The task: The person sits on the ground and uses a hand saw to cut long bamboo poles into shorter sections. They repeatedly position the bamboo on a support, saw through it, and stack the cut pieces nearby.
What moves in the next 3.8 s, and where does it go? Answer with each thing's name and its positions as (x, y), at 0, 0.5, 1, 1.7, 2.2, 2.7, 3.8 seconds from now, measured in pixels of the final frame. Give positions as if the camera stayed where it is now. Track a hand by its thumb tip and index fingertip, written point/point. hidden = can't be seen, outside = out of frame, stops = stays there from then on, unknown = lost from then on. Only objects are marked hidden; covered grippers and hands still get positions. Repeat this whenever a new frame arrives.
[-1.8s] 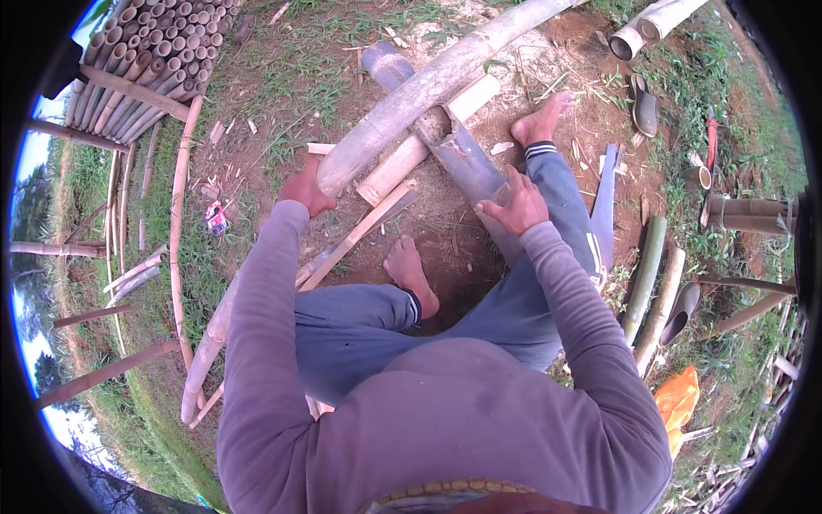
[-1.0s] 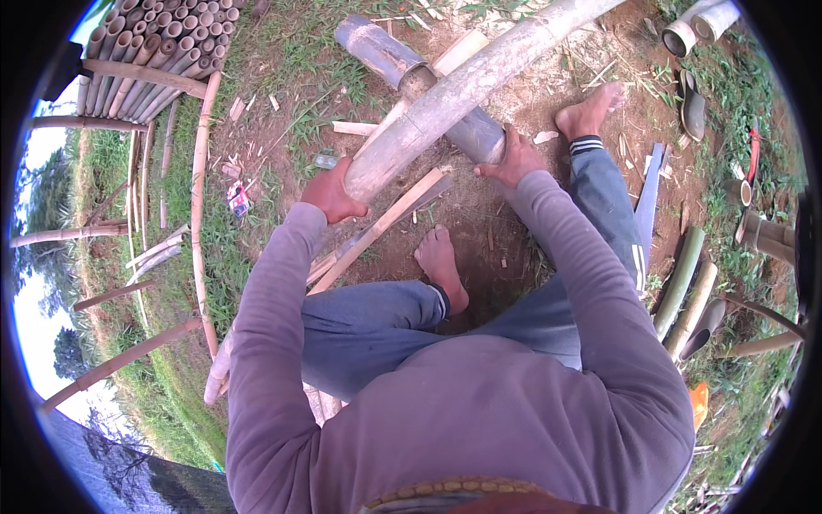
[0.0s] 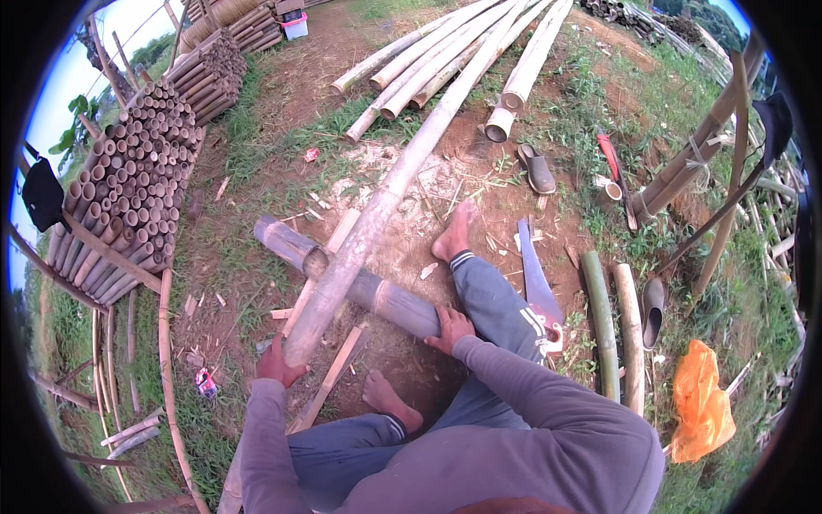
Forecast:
long pale bamboo pole: (360, 244) (335, 289) (326, 301) (337, 280) (333, 284) (331, 289) (336, 235)
thick dark notched bamboo log: (383, 298) (392, 281) (391, 278) (382, 293) (375, 293) (392, 301) (424, 327)
left hand: (307, 370)/(278, 334) (305, 380)/(281, 353) (306, 381)/(284, 353) (297, 387)/(274, 356) (294, 392)/(270, 360) (295, 392)/(272, 359) (290, 373)/(265, 338)
right hand: (427, 342)/(439, 306) (443, 321)/(451, 284) (440, 317)/(448, 280) (437, 349)/(445, 300) (406, 333)/(407, 284) (421, 340)/(432, 296) (559, 343)/(574, 340)

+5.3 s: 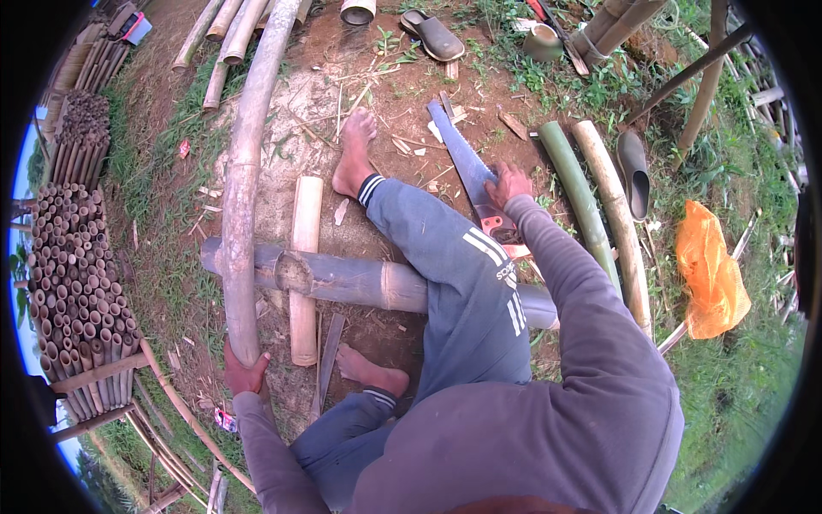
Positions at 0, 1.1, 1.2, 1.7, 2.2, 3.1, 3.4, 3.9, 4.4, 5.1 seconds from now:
long pale bamboo pole: (239, 231) (245, 260) (246, 263) (235, 281) stops
short cream bamboo piece: (304, 244) (304, 244) (304, 244) (304, 244) (316, 223) (313, 290) (310, 294) (313, 300) (318, 306) (311, 313)
grey rubber clog: (434, 37) (445, 29) (445, 28) (480, 57) (376, 211) (360, 231) (364, 223) (357, 229) (361, 230) (349, 236)
left hand: (266, 358)/(227, 337) (271, 355)/(234, 340) (270, 355)/(232, 338) (305, 341)/(276, 318) (328, 304)/(308, 295) (323, 298)/(315, 290) (322, 304)/(311, 290) (320, 301)/(315, 294) (317, 278)/(308, 274) (300, 285)/(301, 281)
right hand: (486, 185)/(497, 165) (462, 38)/(486, 28) (464, 38)/(487, 31) (512, 74)/(514, 77) (422, 182)/(420, 167) (376, 242)/(358, 236) (371, 243)/(349, 236) (348, 256)/(375, 242) (344, 281)/(365, 264) (363, 239)/(375, 220)

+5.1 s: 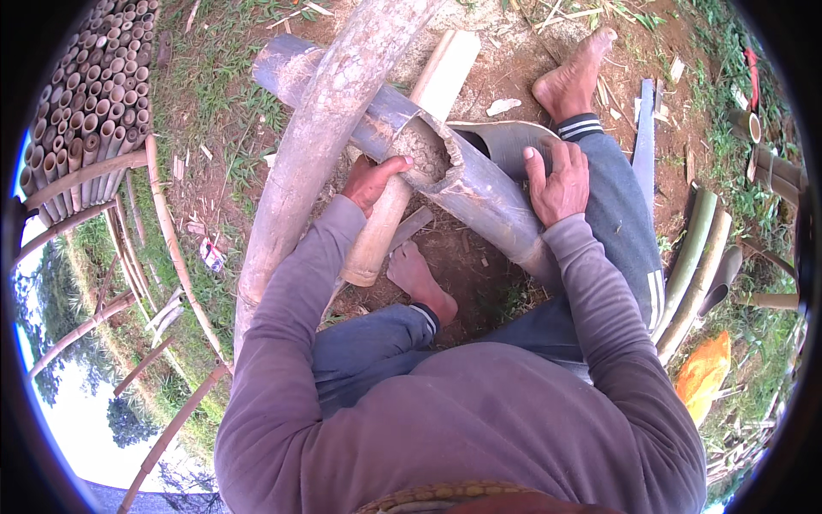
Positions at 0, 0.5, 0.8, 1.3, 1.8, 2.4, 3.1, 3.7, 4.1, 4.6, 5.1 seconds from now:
long pale bamboo pole: (331, 105) (331, 105) (331, 105) (331, 105) (326, 128) (337, 161) (333, 142) (327, 151) (328, 155) (335, 151) (337, 156)
thick dark notched bamboo log: (482, 195) (483, 197) (486, 199) (466, 202) stops
short cream bamboo piece: (396, 193) (395, 198) (396, 199) (423, 112) (386, 202) stops
grey rubber clog: (507, 144) (495, 152) (474, 139) (478, 149) (478, 149) hidden hidden hidden hidden hidden hidden
hand saw with orange handle: (643, 154) (643, 154) (643, 154) (643, 154) (647, 168) (641, 152) (509, 401) (320, 356) (287, 347) (285, 323) (278, 310)
left hand: (407, 158)/(399, 148) (405, 162)/(399, 153) (405, 163)/(402, 157) (398, 187)/(368, 170) (301, 254)/(266, 219) (324, 229)/(294, 205) (327, 220)/(291, 197) (320, 230)/(286, 206) (323, 227)/(291, 201) stops
right hand: (522, 159)/(542, 146) (514, 169)/(542, 150) (476, 156)/(493, 137) (549, 134)/(559, 126) (564, 115)/(576, 103) (620, 133)/(628, 121) (600, 329)/(621, 296) (430, 280)/(432, 238) (395, 260)/(394, 218) (395, 242)/(399, 197) (374, 226)/(378, 185)

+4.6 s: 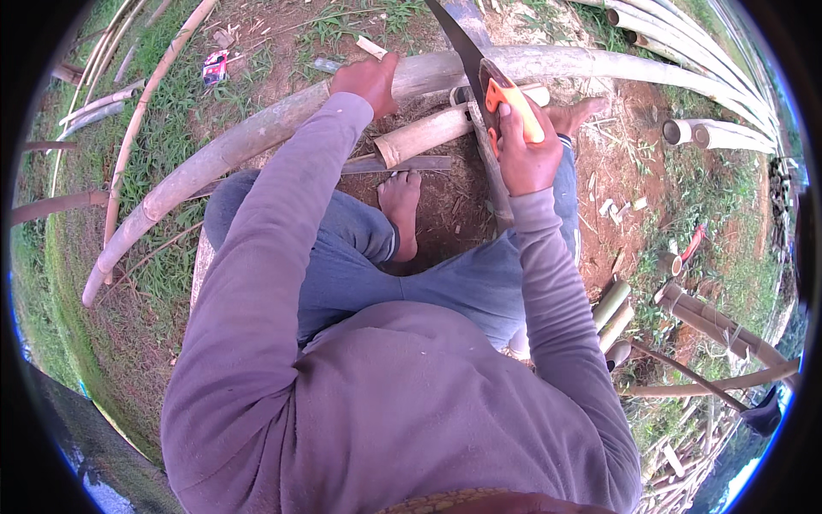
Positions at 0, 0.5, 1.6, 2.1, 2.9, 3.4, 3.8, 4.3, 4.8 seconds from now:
hand saw with orange handle: (480, 75) (475, 67) (476, 93) (477, 95) (476, 70) (472, 61) (477, 91) (474, 72) (474, 71)
right hand: (504, 124)/(516, 109) (494, 108)/(504, 96) (496, 150)/(507, 132) (496, 154)/(505, 138) (495, 125)/(506, 111) (487, 105)/(495, 94) (496, 141)/(506, 127) (493, 130)/(502, 116) (491, 120)/(497, 126)

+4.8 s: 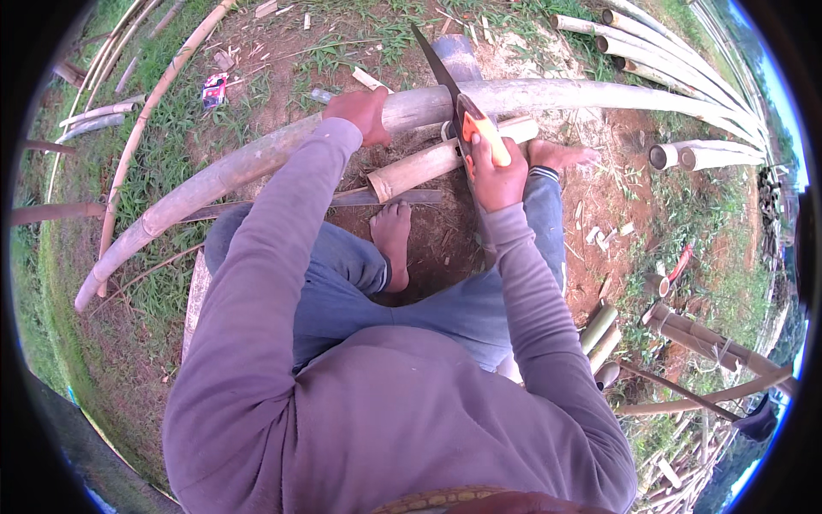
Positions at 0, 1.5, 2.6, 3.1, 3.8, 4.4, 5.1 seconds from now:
hand saw with orange handle: (462, 109) (468, 159) (460, 118) (459, 128) (456, 136) (465, 118) (482, 191)
left hand: (382, 141)/(377, 103) (378, 145)/(371, 109) (374, 134)/(379, 99) (367, 132)/(374, 99) (361, 131)/(366, 101) (378, 134)/(380, 95) (383, 137)/(377, 103)
right hand: (477, 158)/(484, 163) (494, 210)/(495, 214) (470, 169)/(478, 174) (464, 186)/(475, 189) (453, 179)/(462, 176) (468, 159)/(487, 144) (489, 237)/(508, 210)

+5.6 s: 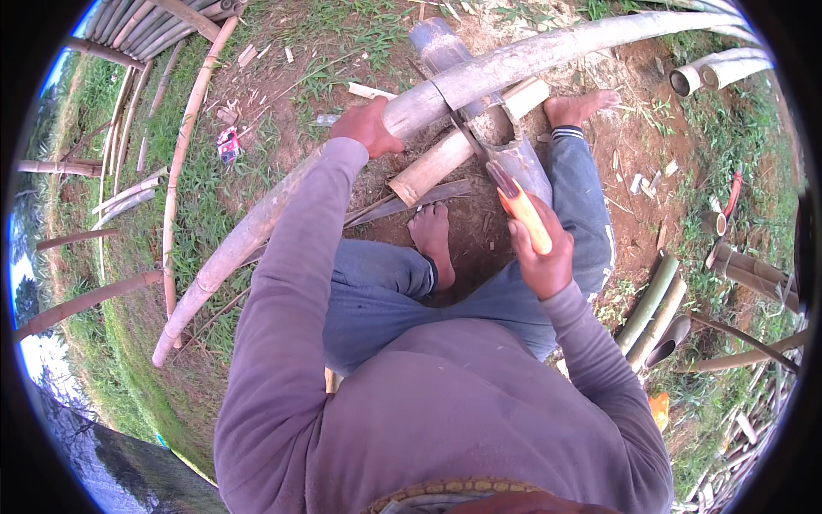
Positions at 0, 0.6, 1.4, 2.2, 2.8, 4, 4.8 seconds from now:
long pale bamboo pole: (430, 100) (437, 97) (437, 100) (436, 101) (440, 101) (433, 99) (577, 61)
hand saw with orange handle: (493, 167) (456, 95) (501, 178) (498, 177) (509, 195) (484, 160) (660, 291)
left hand: (397, 148)/(386, 113) (405, 147)/(394, 110) (404, 152)/(392, 116) (400, 153)/(388, 116) (403, 150)/(391, 115) (397, 148)/(385, 109) (374, 141)/(363, 90)
right hand: (512, 219)/(525, 187) (479, 137)/(493, 143) (530, 223)/(533, 223) (526, 221)/(530, 223) (533, 240)/(537, 244) (506, 207)/(513, 207) (644, 315)/(649, 313)

